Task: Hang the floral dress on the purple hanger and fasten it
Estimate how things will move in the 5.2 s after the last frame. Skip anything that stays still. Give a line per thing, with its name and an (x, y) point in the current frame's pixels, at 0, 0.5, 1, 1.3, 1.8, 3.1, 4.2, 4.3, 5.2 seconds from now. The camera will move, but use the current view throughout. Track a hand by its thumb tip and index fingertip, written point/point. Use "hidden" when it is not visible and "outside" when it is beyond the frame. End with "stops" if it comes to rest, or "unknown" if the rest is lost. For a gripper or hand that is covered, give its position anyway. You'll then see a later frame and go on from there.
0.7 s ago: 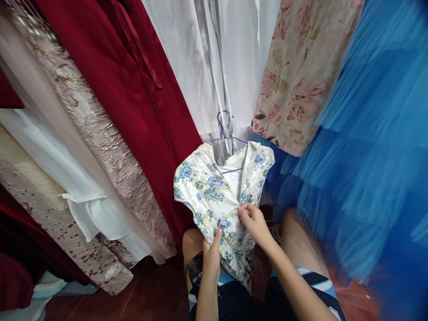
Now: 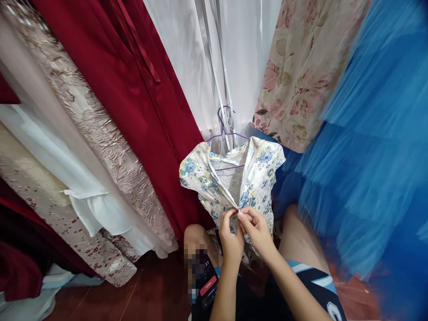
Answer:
white dress with blue flowers: (234, 196) (233, 193) (232, 190) (233, 189) (235, 196) (249, 203) (275, 214) (275, 206) (240, 186)
left hand: (239, 218)/(236, 211) (239, 217)/(242, 220) (238, 226)/(246, 220) (242, 226)/(250, 222) (229, 151)/(230, 153) (207, 180)/(207, 183) (250, 220)/(241, 225) (242, 211)/(233, 218) (195, 170)/(193, 168)
right hand: (240, 213)/(239, 219) (238, 196)/(238, 203) (228, 158)/(232, 169) (227, 149)/(229, 156) (231, 156)/(233, 161) (246, 205)/(249, 208) (282, 155)/(283, 158) (281, 140)/(281, 144) (250, 142)/(249, 145)

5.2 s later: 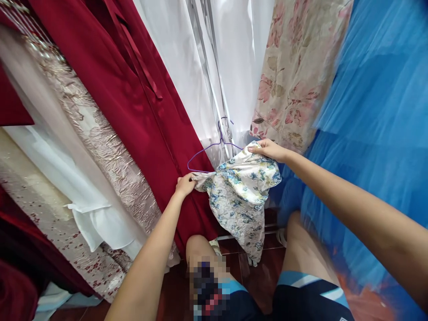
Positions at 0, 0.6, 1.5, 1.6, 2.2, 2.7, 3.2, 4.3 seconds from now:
white dress with blue flowers: (241, 194) (235, 190) (224, 233) (209, 255) (236, 224) (245, 207) (242, 202) (246, 202)
purple wire hanger: (221, 152) (224, 148) (188, 180) (180, 188) (230, 160) (236, 137) (235, 148) (233, 147)
left hand: (197, 180)/(194, 178) (196, 157)/(200, 149) unknown
right hand: (249, 151)/(248, 154) (248, 150)/(250, 156) (212, 173)/(211, 184) (228, 168)/(221, 173) (278, 158)/(276, 166) (276, 136)/(269, 144) (280, 147)/(277, 154) (245, 227)/(252, 235)

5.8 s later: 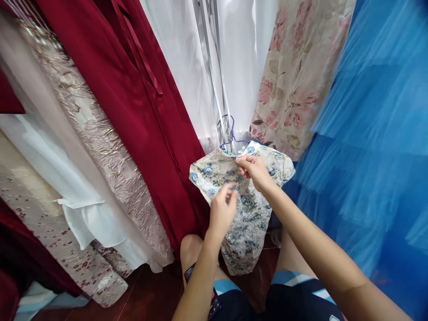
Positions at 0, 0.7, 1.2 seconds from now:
white dress with blue flowers: (244, 201) (248, 191) (264, 204)
left hand: (236, 193)/(237, 184) (183, 151)/(187, 155) (226, 182)/(227, 185)
right hand: (236, 159)/(240, 167) (238, 177)/(244, 182) (262, 185)/(265, 190)

